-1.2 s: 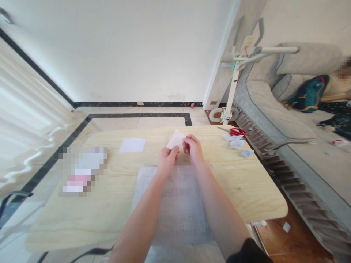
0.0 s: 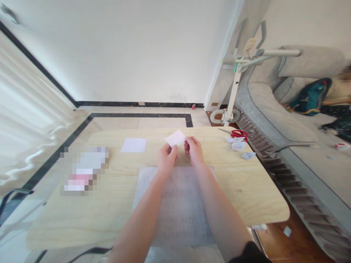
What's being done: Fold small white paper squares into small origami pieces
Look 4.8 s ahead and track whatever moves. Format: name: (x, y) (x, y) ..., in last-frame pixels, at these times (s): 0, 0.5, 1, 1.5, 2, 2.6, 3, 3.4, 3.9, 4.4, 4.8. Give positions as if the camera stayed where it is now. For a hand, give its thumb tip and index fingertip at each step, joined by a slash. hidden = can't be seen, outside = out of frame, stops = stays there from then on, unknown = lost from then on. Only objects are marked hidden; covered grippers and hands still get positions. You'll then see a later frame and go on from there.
small white paper square: (176, 138) (172, 137) (175, 137) (168, 140) (169, 140) (168, 139) (167, 139) (168, 139) (169, 139) stops
left hand: (177, 146)/(177, 154) (171, 146)/(172, 152) (171, 141)/(172, 141) (169, 141)/(172, 146) (174, 142)/(174, 145) (173, 143)/(174, 147) (172, 142)/(173, 147) (173, 143)/(173, 148) (175, 143)/(174, 148) stops
right hand: (187, 138)/(187, 143) (180, 144)/(179, 135) (180, 142)/(181, 145) (178, 146)/(177, 147) (178, 148)/(177, 147) (178, 148)/(177, 147) (179, 148)/(177, 147) (178, 148)/(177, 147) (180, 147)/(179, 148) stops

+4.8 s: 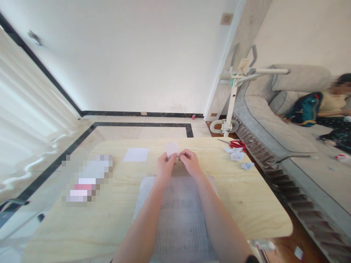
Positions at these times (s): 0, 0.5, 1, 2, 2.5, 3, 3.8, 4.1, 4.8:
small white paper square: (172, 149) (173, 149) (174, 149) (176, 151) (175, 151) (176, 152) (179, 154) (181, 157) (177, 152)
left hand: (177, 154)/(176, 160) (177, 154)/(177, 161) (178, 154)/(178, 161) (180, 155)/(180, 163) (177, 155)/(178, 160) (178, 155)/(178, 163) (181, 157)/(180, 165) (183, 159)/(182, 167) (176, 154)/(178, 158)
right hand: (181, 157)/(180, 159) (181, 157)/(182, 159) (182, 157)/(182, 155) (183, 156)/(184, 158) (182, 156)/(183, 157) (183, 155)/(184, 157) (184, 154)/(185, 154) (187, 153)/(188, 154) (181, 153)/(183, 154)

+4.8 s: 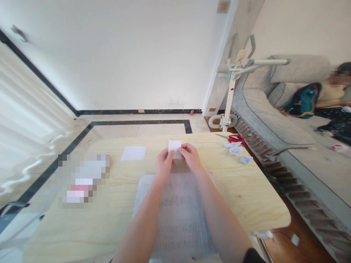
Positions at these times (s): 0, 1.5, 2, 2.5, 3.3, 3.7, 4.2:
small white paper square: (175, 148) (173, 149) (168, 147) (167, 147) (135, 153) (105, 158) (98, 160)
large paper sheet with handwriting: (177, 211) (177, 211) (177, 211) (177, 211) (212, 153) (207, 181) (225, 163)
left hand: (173, 151)/(176, 155) (169, 151)/(169, 148) (166, 149)/(165, 147) (165, 150)/(163, 147) unknown
right hand: (179, 149)/(181, 150) (178, 149)/(178, 149) (176, 151)/(175, 152) (208, 257)/(197, 230) (247, 190)/(242, 185) (241, 195)/(236, 191) (258, 182)/(250, 169)

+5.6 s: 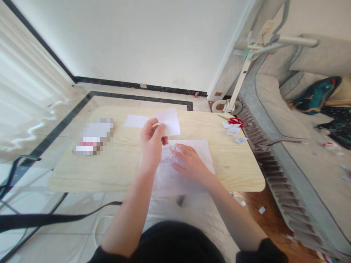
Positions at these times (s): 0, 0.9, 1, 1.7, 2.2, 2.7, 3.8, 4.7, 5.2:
small white paper square: (168, 123) (165, 109) (164, 110) (166, 114) (152, 104) (168, 113) (176, 122) (181, 128) (180, 124)
left hand: (165, 125)/(163, 122) (168, 114)/(166, 118) (167, 115)/(165, 119) (167, 117)/(164, 119) (155, 109)/(152, 113) (167, 115)/(165, 115) (176, 122)/(175, 119) (178, 120)/(186, 129) (179, 122)/(183, 126)
right hand: (174, 163)/(171, 151) (191, 123)/(189, 122) (188, 120)/(187, 120) (195, 116)/(193, 125) (194, 116)/(194, 124) (193, 117)/(192, 122) (181, 123)/(183, 122) (184, 124)/(184, 122) (188, 118)/(184, 117)

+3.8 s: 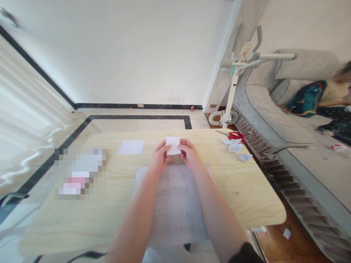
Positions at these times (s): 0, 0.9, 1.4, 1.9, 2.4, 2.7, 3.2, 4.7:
small white paper square: (173, 145) (178, 152) (177, 148) (176, 146) (177, 145) (176, 145) (175, 147) (175, 150)
left hand: (172, 146)/(171, 143) (174, 144)/(184, 152) (176, 146)/(180, 149) (176, 145)/(179, 143) (177, 146)/(179, 143) (178, 146)/(179, 142) (174, 144)/(177, 143) (175, 144)/(175, 146)
right hand: (178, 146)/(180, 144) (181, 147)/(182, 145) (185, 141)/(181, 140) (180, 142)/(176, 139) (179, 142)/(178, 140) stops

